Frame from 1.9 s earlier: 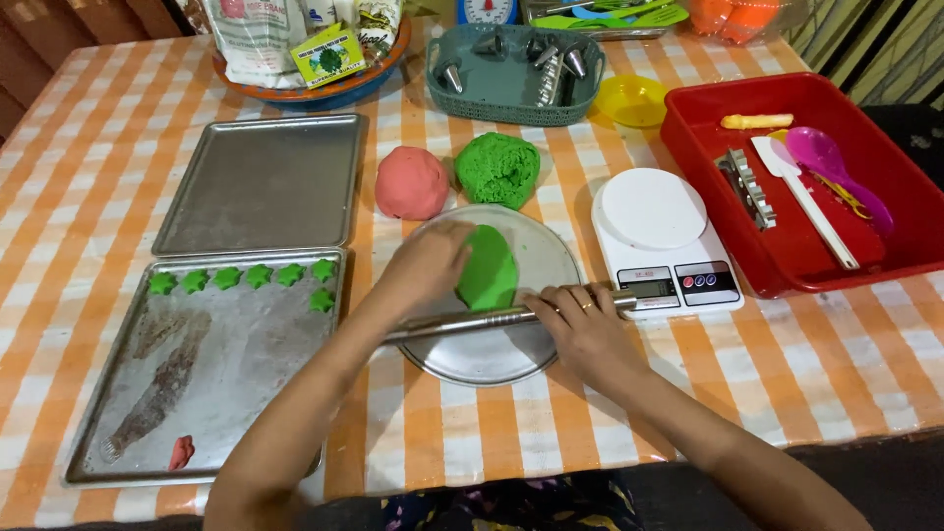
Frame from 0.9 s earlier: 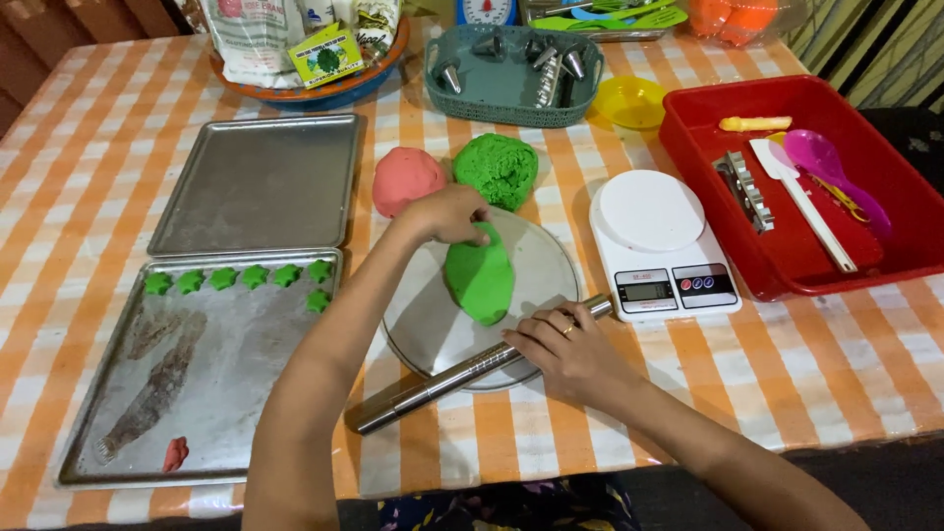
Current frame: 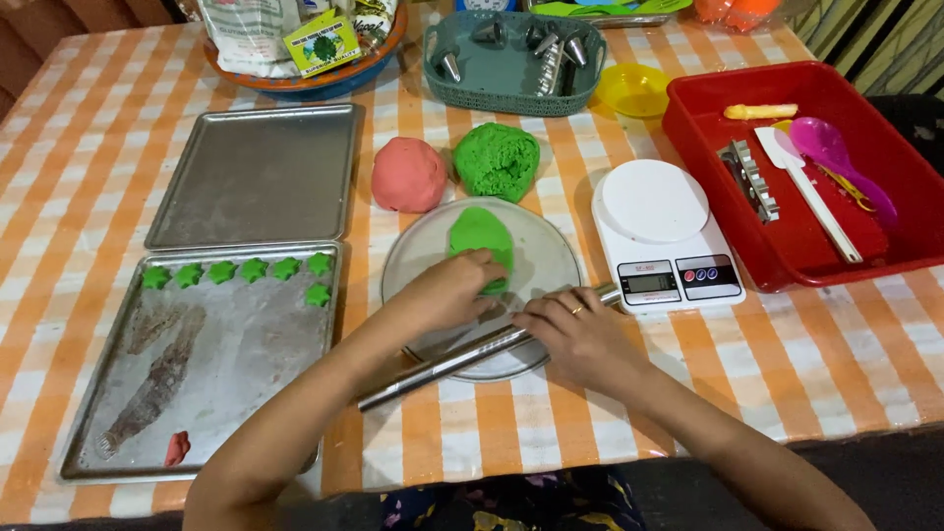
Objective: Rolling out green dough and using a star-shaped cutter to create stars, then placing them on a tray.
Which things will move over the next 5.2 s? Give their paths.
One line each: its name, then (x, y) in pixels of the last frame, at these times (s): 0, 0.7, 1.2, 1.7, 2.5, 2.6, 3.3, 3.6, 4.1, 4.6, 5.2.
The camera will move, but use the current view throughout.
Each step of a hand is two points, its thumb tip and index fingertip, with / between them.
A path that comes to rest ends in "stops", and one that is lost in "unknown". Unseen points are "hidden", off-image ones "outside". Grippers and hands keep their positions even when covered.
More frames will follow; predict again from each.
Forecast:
steel rolling pin: (491, 347) (492, 217) (488, 220) (491, 247) (498, 284) (498, 285) (496, 284) (499, 304) (528, 344) (829, 157) (776, 181)
flattened green dough piece: (481, 248) (474, 271) stops
left hand: (487, 302)/(502, 274) (444, 211)/(439, 217) (449, 206)/(445, 204) (468, 263)/(450, 224) (468, 341)/(461, 287) (468, 338)/(462, 284) (466, 309)/(459, 258) (460, 355)/(461, 298) (482, 229)/(476, 204) (516, 252)/(495, 212) (515, 251)/(497, 212)
right hand: (547, 327)/(518, 318) (520, 222)/(510, 207) (499, 181)/(511, 143) (513, 239)/(517, 205) (540, 314)/(531, 275) (540, 314)/(530, 275) (536, 293)/(528, 253) (558, 322)/(535, 284) (618, 344)/(591, 330) (859, 218)/(865, 195) (747, 193)/(761, 190)

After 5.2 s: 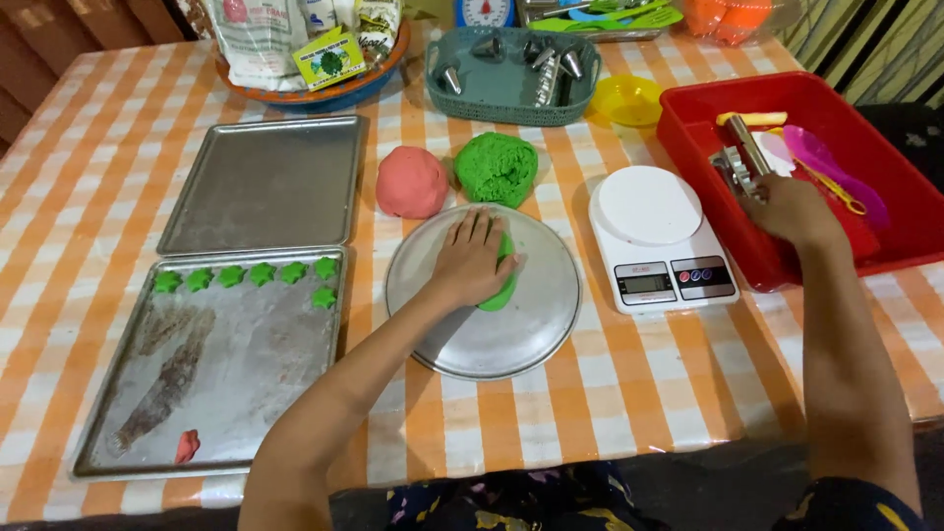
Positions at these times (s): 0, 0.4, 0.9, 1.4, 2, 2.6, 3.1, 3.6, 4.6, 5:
metal star cutter with black handle: (737, 180) (776, 139) (504, 233) (488, 240) (488, 252) (489, 252) (490, 250) (490, 251) (490, 258) (496, 272)
left hand: (518, 253)/(500, 216) (475, 214)/(473, 182) (491, 204)/(485, 174) (468, 213)/(471, 202) (467, 226)/(472, 213) (464, 229)/(470, 214) (466, 222)/(471, 207) (466, 227)/(472, 215) (503, 176)/(518, 160) (524, 211)/(540, 211)
right hand: (740, 195)/(754, 193) (806, 162)/(800, 147) (507, 259)/(494, 249) (495, 264)/(495, 260) (504, 269)/(503, 267) (507, 267)/(509, 265) (505, 265)/(506, 263) (505, 264)/(506, 262) (498, 261)/(482, 261) (493, 283)/(495, 283)

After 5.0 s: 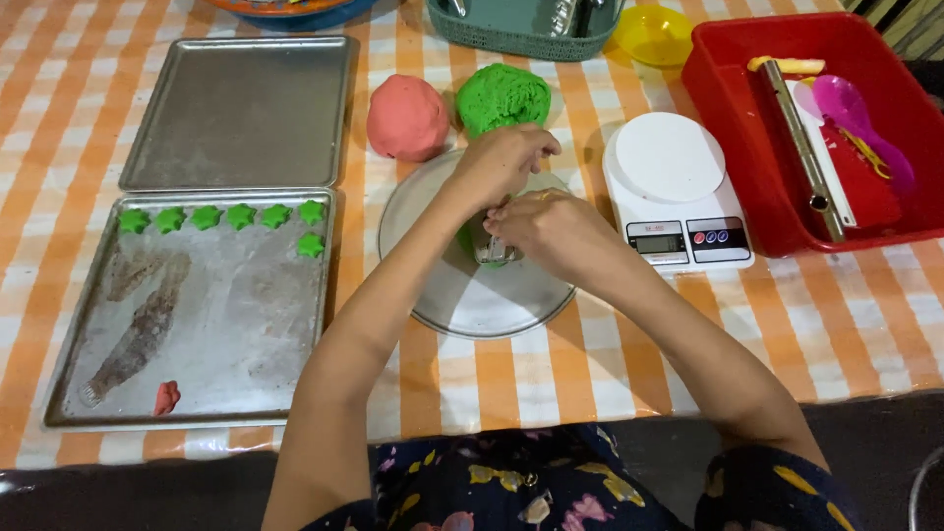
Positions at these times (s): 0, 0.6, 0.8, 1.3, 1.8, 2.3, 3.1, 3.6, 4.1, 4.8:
left hand: (531, 157)/(549, 158) (503, 175)/(553, 146) (503, 170)/(557, 129) (505, 168)/(562, 128) (507, 163)/(560, 121) (504, 164)/(538, 115) (499, 176)/(524, 169) (517, 159)/(540, 136) (507, 165)/(544, 139) (509, 166)/(540, 140)
right hand: (495, 237)/(497, 236) (530, 222)/(513, 216) (503, 260)/(511, 189) (520, 215)/(517, 196) (512, 211)/(511, 190) (542, 107)/(531, 99) (514, 87)/(511, 104) (544, 209)/(543, 204) (522, 203)/(508, 173) (523, 192)/(514, 189)

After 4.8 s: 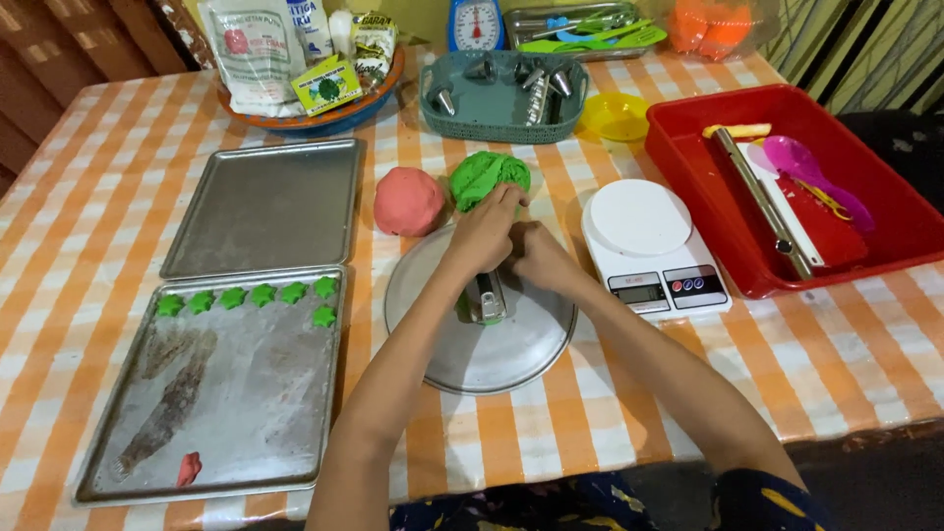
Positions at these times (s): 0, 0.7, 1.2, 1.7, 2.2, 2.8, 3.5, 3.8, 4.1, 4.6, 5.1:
metal star cutter with black handle: (484, 282) (487, 283) (485, 284) (485, 282) (487, 283) (486, 283) (485, 283) (485, 282) (484, 283) (480, 271) (476, 264)
left hand: (497, 233)/(522, 210) (498, 231)/(523, 215) (498, 231)/(522, 216) (499, 229)/(522, 218) (499, 231)/(522, 221) (499, 234)/(521, 223) (494, 238)/(519, 230) (500, 236)/(513, 239) (511, 242)/(526, 229) (488, 205)/(510, 178) (439, 240)/(482, 224)
right hand: (512, 255)/(505, 252) (517, 273)/(514, 265) (504, 307)/(502, 293) (524, 314)/(518, 304) (498, 328)/(511, 298) (514, 319)/(513, 309) (518, 167)/(517, 174) (521, 179)/(519, 179) (491, 298)/(480, 298) (500, 285)/(467, 290) (494, 281)/(467, 289)

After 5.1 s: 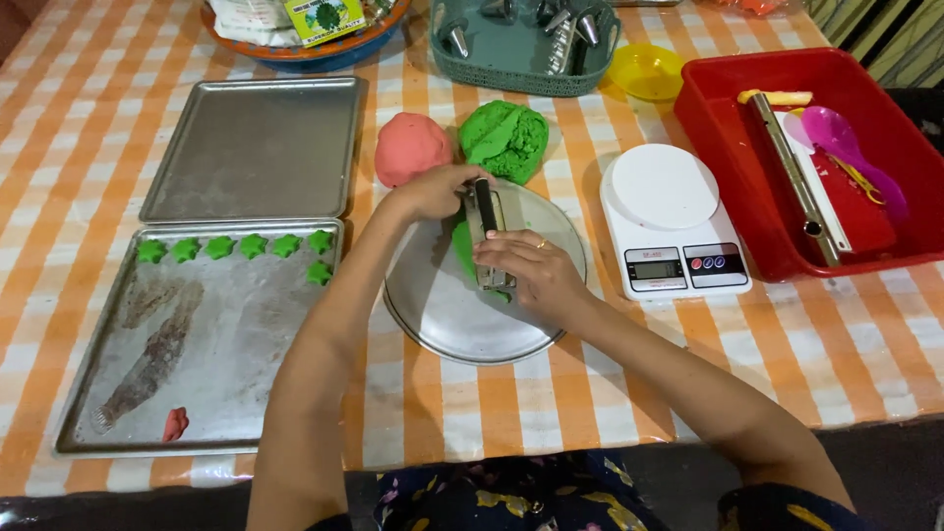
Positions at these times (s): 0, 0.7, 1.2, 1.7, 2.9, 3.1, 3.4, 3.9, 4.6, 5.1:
flattened green dough piece: (463, 246) (471, 251) (481, 233) (481, 238) (560, 66) hidden hidden hidden hidden hidden
tiny green dough scrap: (501, 296) (501, 296) (501, 296) (501, 296) (501, 296) (501, 296) (501, 296) (469, 268) (420, 227) hidden
left hand: (444, 200)/(492, 186) (450, 205)/(464, 182) (445, 189)/(454, 181) (453, 242)/(458, 228) (478, 49)/(487, 87) (523, 95)/(532, 106) (523, 138)/(533, 119) (485, 309)/(493, 309) (424, 234)/(424, 227) (503, 132)/(515, 130)

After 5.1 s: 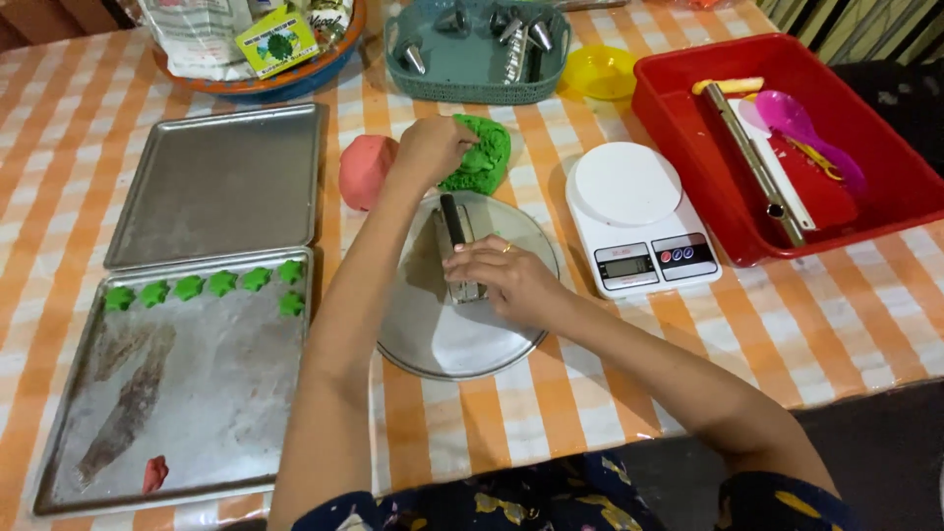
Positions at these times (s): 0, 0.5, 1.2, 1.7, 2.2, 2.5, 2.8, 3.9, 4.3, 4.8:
metal star cutter with black handle: (457, 243) (453, 248) (457, 253) (459, 241) (478, 237) (485, 267) (475, 270) (494, 237) (522, 228) (546, 227)
left hand: (461, 144)/(474, 140) (431, 274)/(417, 227) (459, 333)/(423, 245) (460, 334)/(423, 244) (458, 331)/(423, 245) (417, 275)/(425, 237) (450, 289)/(449, 258) (401, 260)/(411, 244) (386, 271)/(406, 248) (457, 264)/(467, 233)
right hand: (481, 270)/(447, 277) (483, 238)/(446, 224) (432, 223)/(437, 200) (444, 210)/(436, 194) (457, 195)/(435, 170) (466, 219)/(436, 198) (454, 222)/(425, 197) (486, 184)/(457, 159) (504, 189)/(477, 148) (538, 182)/(493, 152)

